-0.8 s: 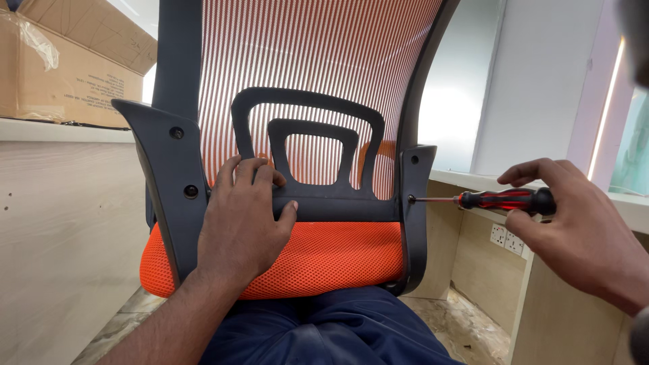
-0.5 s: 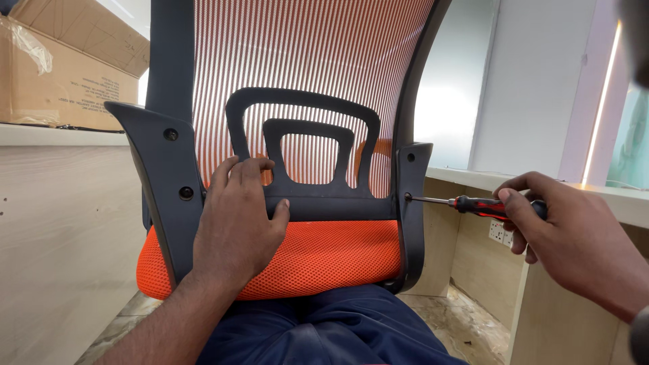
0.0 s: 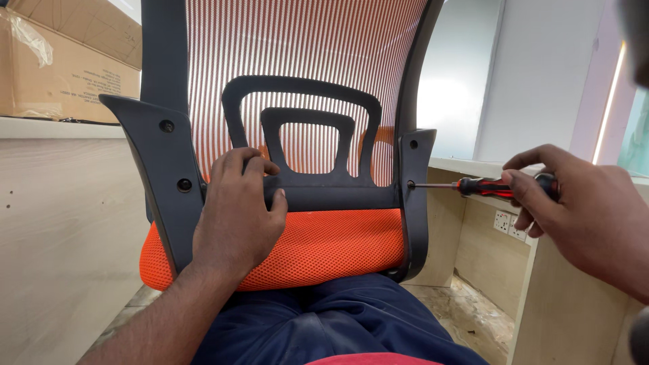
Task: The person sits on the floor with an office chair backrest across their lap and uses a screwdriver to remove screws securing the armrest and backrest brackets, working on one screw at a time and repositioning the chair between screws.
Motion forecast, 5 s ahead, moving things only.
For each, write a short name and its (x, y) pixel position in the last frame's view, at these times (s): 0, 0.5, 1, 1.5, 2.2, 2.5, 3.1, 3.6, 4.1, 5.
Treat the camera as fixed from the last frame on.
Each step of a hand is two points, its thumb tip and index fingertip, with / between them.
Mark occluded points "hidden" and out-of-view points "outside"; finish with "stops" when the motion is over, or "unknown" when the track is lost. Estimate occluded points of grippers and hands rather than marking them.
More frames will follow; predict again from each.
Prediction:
left hand: (278, 194)/(267, 174) (279, 195)/(271, 184) stops
right hand: (509, 177)/(514, 176) (515, 185)/(525, 181) (499, 189)/(511, 187) (514, 182)/(524, 183) (509, 190)/(525, 155) (515, 185)/(527, 183) (499, 183)/(510, 158) (509, 180)/(529, 166) (506, 181)/(522, 173) (502, 175)/(511, 172)

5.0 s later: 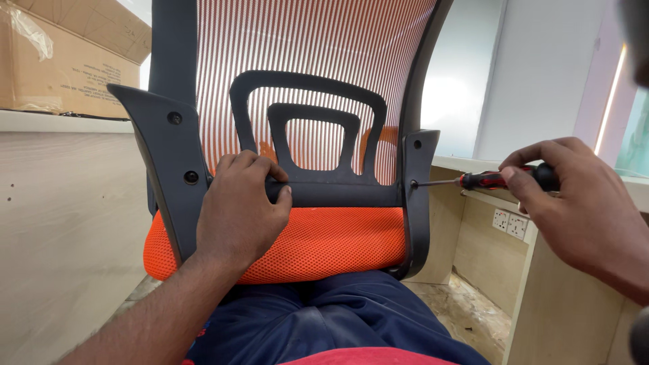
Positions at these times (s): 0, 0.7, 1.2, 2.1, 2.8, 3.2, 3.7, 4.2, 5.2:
red and black screwdriver: (489, 180) (490, 177) (488, 186) (483, 182) (488, 187) (491, 174) (486, 177) (482, 194) (475, 214)
right hand: (508, 174)/(517, 171) (508, 181)/(519, 152) (510, 181)/(542, 153) (496, 192)/(520, 146) (515, 175)/(522, 175) (520, 178)/(533, 146) (505, 179)/(519, 155) (500, 188)/(519, 172) (487, 202)/(484, 214)

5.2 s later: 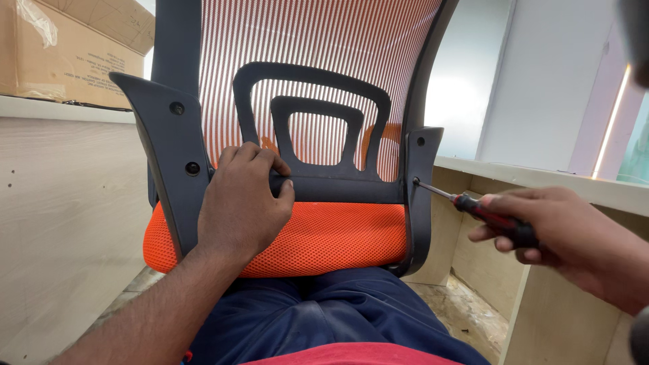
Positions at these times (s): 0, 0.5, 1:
red and black screwdriver: (481, 211) (483, 197) (485, 207)
right hand: (493, 199)/(490, 211) (493, 211)/(496, 191) (498, 211)/(499, 199)

